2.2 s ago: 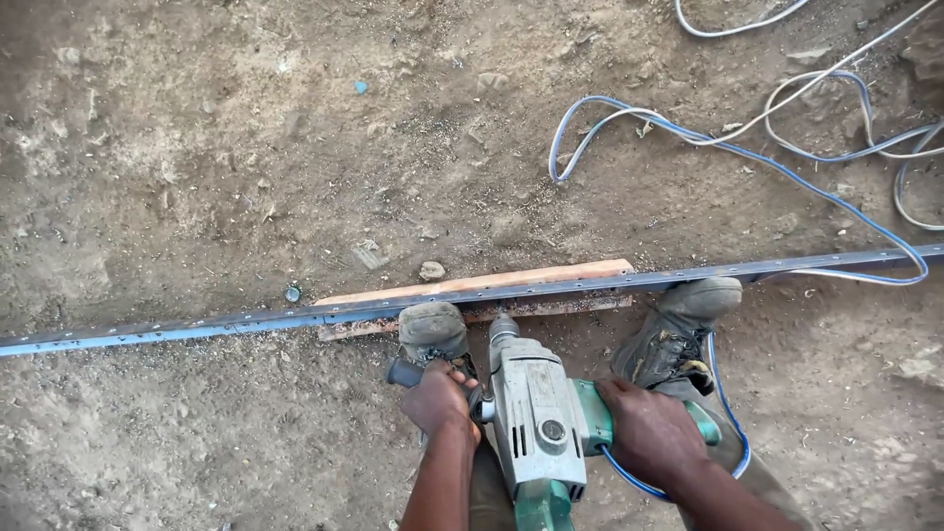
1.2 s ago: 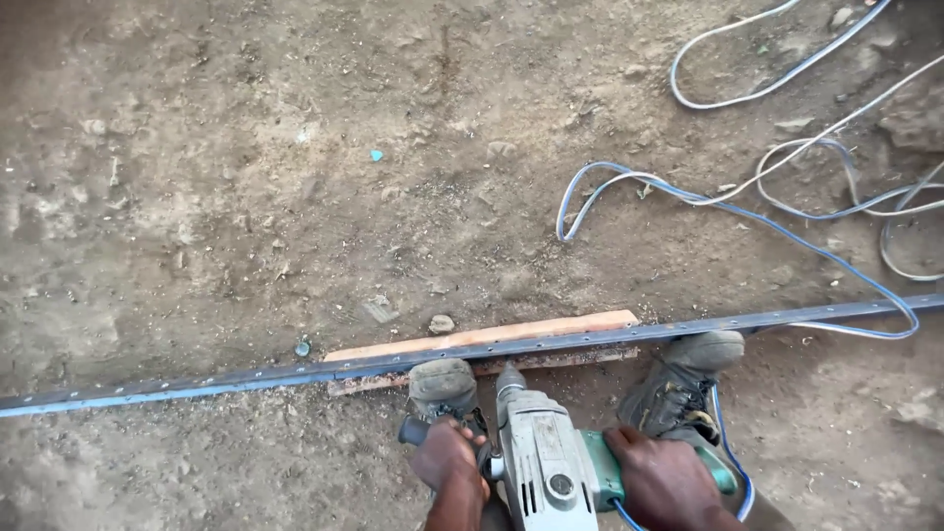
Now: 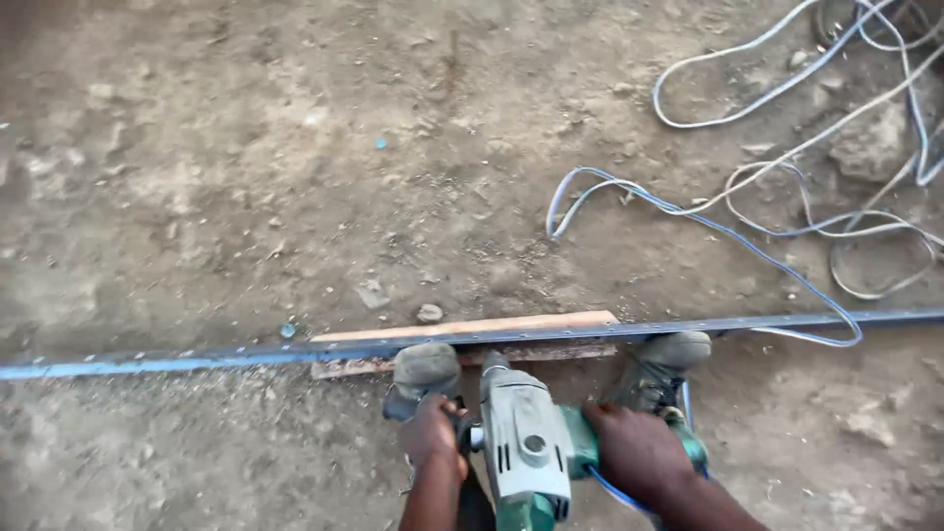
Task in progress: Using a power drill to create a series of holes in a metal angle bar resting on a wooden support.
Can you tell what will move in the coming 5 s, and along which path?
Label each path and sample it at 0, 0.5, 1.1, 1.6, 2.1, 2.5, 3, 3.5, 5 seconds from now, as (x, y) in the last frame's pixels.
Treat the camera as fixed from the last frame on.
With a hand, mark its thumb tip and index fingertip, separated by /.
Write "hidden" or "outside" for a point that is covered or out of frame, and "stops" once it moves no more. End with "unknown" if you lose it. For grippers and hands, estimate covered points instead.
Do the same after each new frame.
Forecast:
grey and green power drill: (527, 437) (532, 513) (553, 519) (479, 471) (449, 465) (447, 464) (424, 458) (438, 448) (435, 434)
left hand: (446, 399)/(446, 410) (437, 454)/(435, 464) (449, 476)/(457, 485) (392, 415)/(401, 421) (368, 401)/(372, 402) (368, 404)/(375, 411) (362, 405)/(365, 400) (359, 402)/(361, 397) (381, 441)/(382, 447)
right hand: (598, 450)/(595, 436) outside/(605, 504) (633, 520)/(619, 495) (544, 494)/(543, 473) (516, 487)/(506, 465) (502, 476)/(500, 458) (508, 472)/(507, 455) (509, 458)/(506, 439) (502, 416)/(496, 407)

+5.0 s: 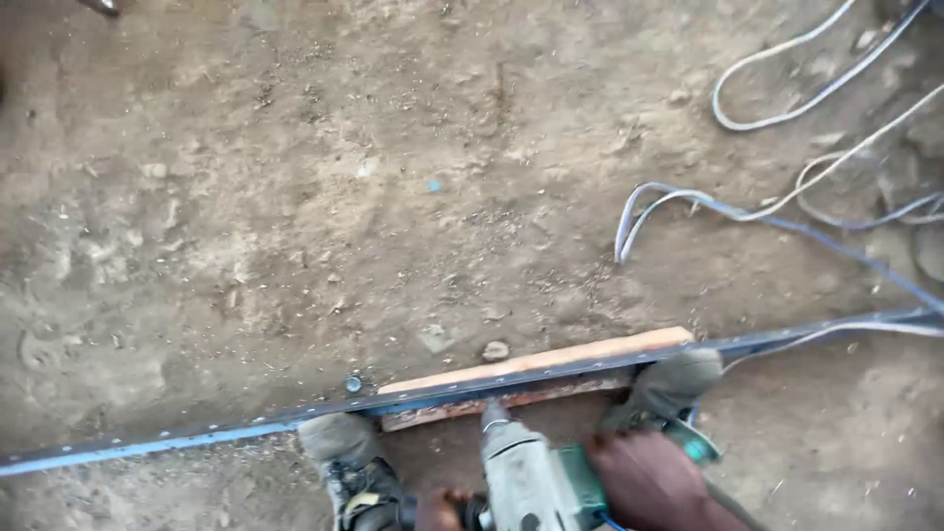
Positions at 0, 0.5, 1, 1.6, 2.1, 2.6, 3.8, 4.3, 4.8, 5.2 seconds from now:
grey and green power drill: (528, 487) outside (520, 528) (515, 521) (519, 515) outside (508, 513) outside outside outside
left hand: (466, 493)/(468, 498) (434, 485)/(435, 499) (437, 473)/(435, 471) (428, 470)/(425, 465) (430, 467)/(429, 459) (430, 481)/(427, 482) (430, 481)/(432, 486) (362, 522)/(363, 528) (345, 506)/(345, 509) (339, 499)/(340, 501)
right hand: (609, 472)/(599, 461) outside/(598, 528) outside/(590, 517) (592, 530)/(585, 516) (592, 523)/(589, 507) (599, 530)/(594, 519) (596, 515)/(582, 488) outside outside outside

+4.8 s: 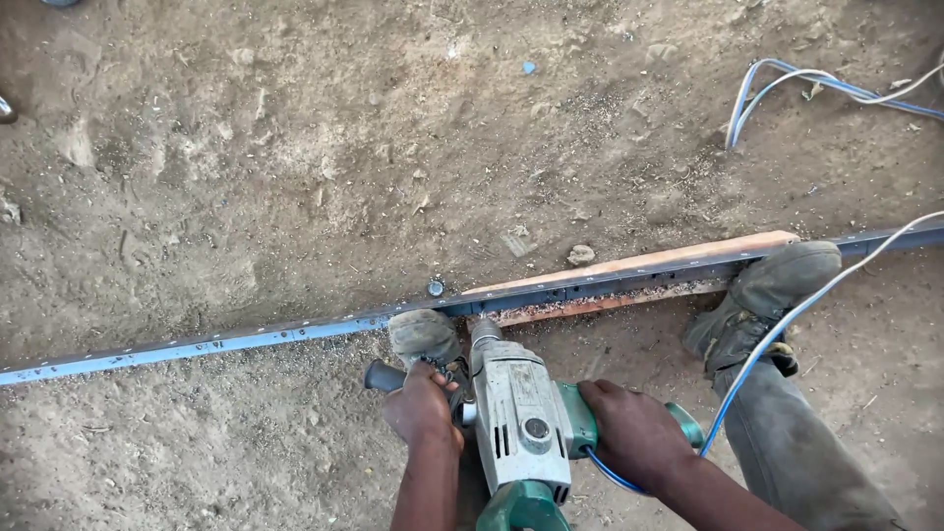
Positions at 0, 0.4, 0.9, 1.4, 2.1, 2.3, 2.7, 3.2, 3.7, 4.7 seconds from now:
grey and green power drill: (524, 419) (516, 419) (500, 395) (507, 419) (498, 391) (496, 393) (500, 399) (508, 381) (505, 413) (488, 418)
left hand: (432, 384)/(433, 384) (425, 378)/(427, 377) (411, 349)/(413, 347) (420, 372)/(420, 372) (420, 354)/(417, 355) (421, 358)/(417, 360) (413, 360)/(408, 364) (459, 390)/(459, 388) (429, 383)/(427, 382) (402, 384)/(400, 381)
right hand: (603, 433)/(591, 419) (597, 430)/(585, 420) (588, 400)/(578, 393) (585, 409)/(580, 407) (594, 382)/(592, 380) (593, 383)/(589, 380) (588, 397)/(582, 392) (581, 343)/(578, 345) (600, 420)/(588, 407) (567, 430)/(559, 419)

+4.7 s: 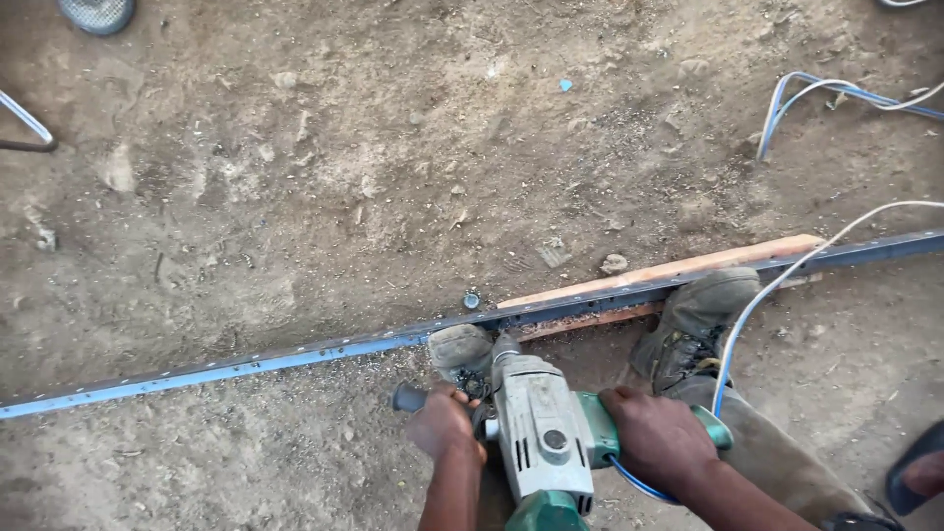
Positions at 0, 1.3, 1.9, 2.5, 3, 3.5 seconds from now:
grey and green power drill: (543, 432) (539, 415) (531, 413) (546, 418) (525, 407) (528, 415)
left hand: (456, 401)/(453, 398) (453, 389)/(451, 389) (450, 392)/(450, 387) (453, 390)/(453, 389) (487, 402)/(488, 404) (460, 400)/(456, 403)
right hand: (621, 442)/(611, 431) (616, 403)/(609, 398) (614, 407)/(610, 402) (618, 415)/(607, 406) (647, 430)/(632, 418) (619, 398)/(600, 382)

